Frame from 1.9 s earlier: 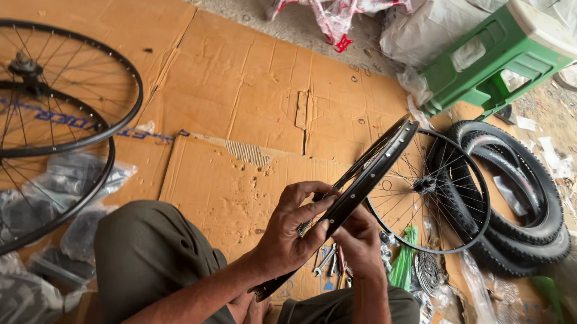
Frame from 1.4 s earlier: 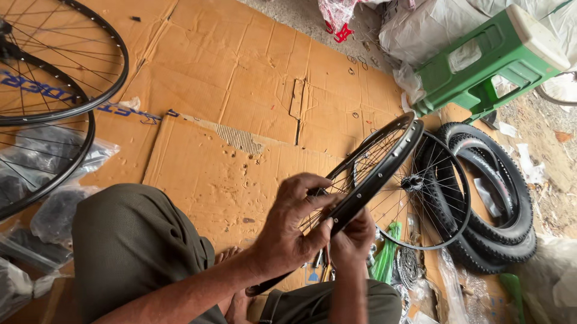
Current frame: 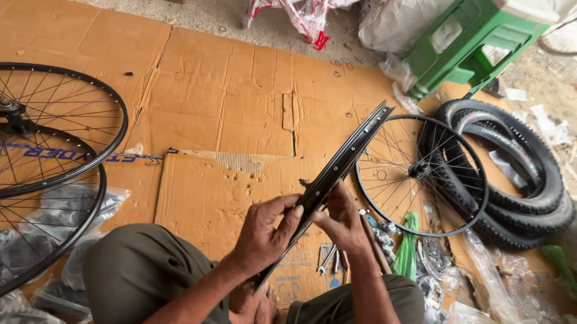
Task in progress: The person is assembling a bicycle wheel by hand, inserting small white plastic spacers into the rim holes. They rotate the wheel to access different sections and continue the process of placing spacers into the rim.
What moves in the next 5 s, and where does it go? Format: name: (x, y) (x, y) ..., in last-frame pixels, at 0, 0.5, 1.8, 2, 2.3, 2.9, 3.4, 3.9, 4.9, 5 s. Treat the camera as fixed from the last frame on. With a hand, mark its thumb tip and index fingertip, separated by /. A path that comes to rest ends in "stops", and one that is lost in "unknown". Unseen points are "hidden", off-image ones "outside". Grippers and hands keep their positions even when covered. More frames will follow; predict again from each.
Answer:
left hand: (303, 211)/(311, 203) (301, 226)/(313, 198) (301, 225)/(310, 201) (298, 225)/(310, 199) (310, 225)/(312, 206) (292, 211)/(298, 190) (292, 221)/(305, 195) (306, 225)/(313, 203) (308, 216)/(316, 203) (308, 218)/(316, 201)
right hand: (318, 203)/(317, 188) (319, 216)/(304, 215) (304, 222)/(308, 208) (310, 217)/(304, 207) (297, 224)/(301, 205) (290, 220)/(301, 192) (312, 217)/(300, 210) (296, 222)/(301, 203) (310, 226)/(324, 212) (315, 221)/(318, 207)

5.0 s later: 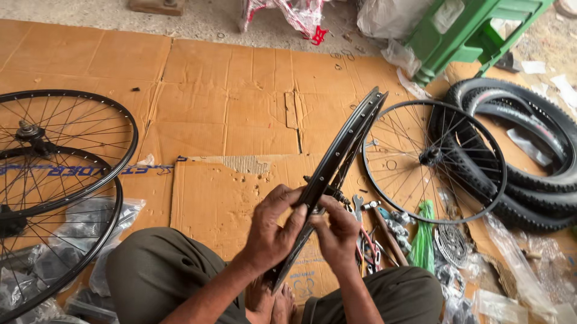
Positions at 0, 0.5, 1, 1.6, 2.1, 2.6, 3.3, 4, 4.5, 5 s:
left hand: (303, 210)/(311, 193) (301, 223)/(308, 198) (296, 224)/(296, 209) (304, 226)/(309, 201) (309, 226)/(303, 212) (309, 222)/(313, 203) (301, 205)/(306, 190) (302, 213)/(309, 187) (308, 218)/(312, 196) (311, 219)/(316, 195)
right hand: (316, 213)/(318, 199) (306, 228)/(307, 213) (323, 225)/(324, 215) (325, 233)/(319, 220) (324, 232)/(323, 220) (297, 224)/(300, 206) (334, 183)/(327, 180) (304, 205)/(306, 198) (309, 213)/(311, 200) (324, 209)/(332, 205)

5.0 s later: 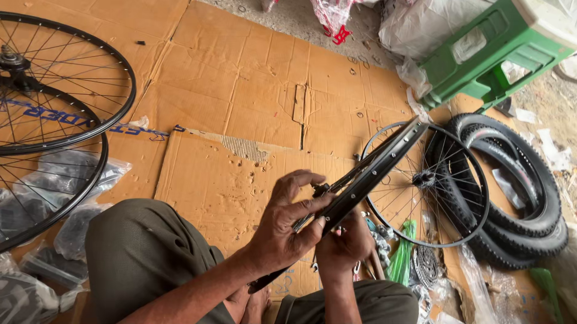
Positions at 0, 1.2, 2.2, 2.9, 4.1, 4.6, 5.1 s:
left hand: (323, 222)/(332, 198) (321, 219)/(314, 195) (317, 221)/(328, 197) (329, 228)/(341, 205) (325, 220)/(317, 193) (325, 211)/(334, 195) (321, 223)/(331, 200)
right hand: (325, 212)/(334, 210) (327, 205)/(337, 203) (305, 223)/(309, 204) (327, 220)/(330, 209) (325, 232)/(319, 215) (357, 191)/(354, 187) (324, 216)/(319, 205)

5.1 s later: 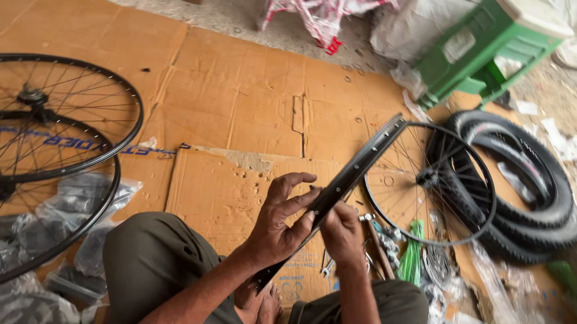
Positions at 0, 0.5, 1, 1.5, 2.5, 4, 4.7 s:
black spoked bicycle wheel: (333, 195) (338, 196) (337, 197) (337, 196) (345, 201) (343, 203) (346, 205)
left hand: (315, 217)/(323, 195) (315, 216)/(320, 193) (314, 217)/(319, 193) (318, 218)/(318, 202) (320, 213)/(320, 185) (322, 231)/(332, 208) (329, 234)/(320, 220)
right hand: (322, 214)/(317, 204) (313, 214)/(318, 205) (305, 217)/(306, 206) (310, 218)/(321, 215) (307, 221)/(318, 208) (319, 243)/(313, 223) (344, 243)/(340, 223)

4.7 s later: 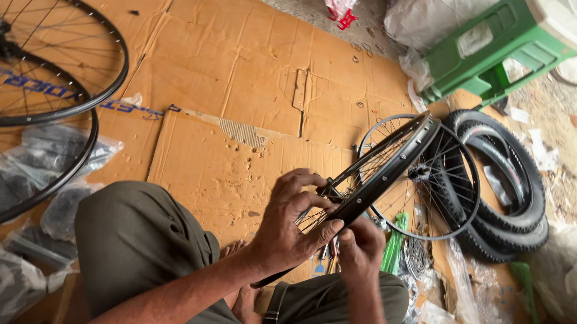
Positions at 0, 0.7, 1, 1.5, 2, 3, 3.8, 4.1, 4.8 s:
black spoked bicycle wheel: (353, 196) (351, 192) (355, 197) (362, 203) (358, 194) (357, 195) (364, 202) (363, 197) (364, 203)
left hand: (335, 226)/(326, 209) (336, 215)/(331, 210) (340, 224)/(351, 210) (338, 237)/(356, 210) (332, 221)/(343, 201) (324, 212)/(342, 183) (344, 231)/(360, 209) (341, 221)/(342, 202) (346, 228)/(349, 208)
right hand: (343, 234)/(340, 212) (322, 222)/(318, 199) (321, 217)/(325, 205) (331, 227)/(333, 215) (326, 228)/(309, 224) (328, 212)/(331, 194) (329, 220)/(333, 196) (334, 221)/(329, 197) (349, 224)/(351, 217)

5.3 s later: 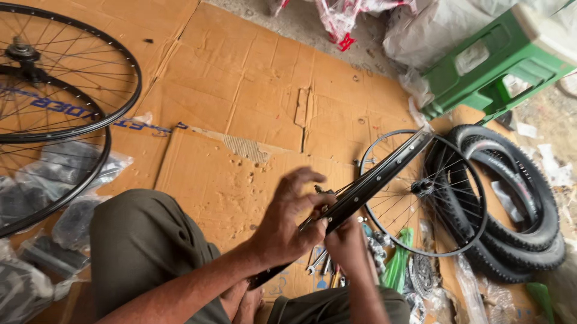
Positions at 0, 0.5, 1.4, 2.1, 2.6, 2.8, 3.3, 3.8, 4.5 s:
black spoked bicycle wheel: (347, 202) (347, 204) (360, 185) (358, 188) (345, 207) (351, 211) (355, 201) (342, 210) (347, 215)
left hand: (324, 222)/(330, 203) (329, 225)/(336, 210) (328, 207)/(338, 195) (317, 206)/(326, 197) (321, 225)/(332, 205) (328, 231)/(342, 207) (329, 225)/(333, 211) (323, 226)/(336, 204) (329, 239)/(338, 214)
right hand: (317, 220)/(319, 207) (323, 222)/(334, 206) (318, 182)/(319, 169) (307, 184)/(316, 169) (310, 220)/(314, 203) (329, 228)/(337, 215) (348, 208)/(354, 204) (341, 229)/(342, 217) (347, 235)/(346, 228)

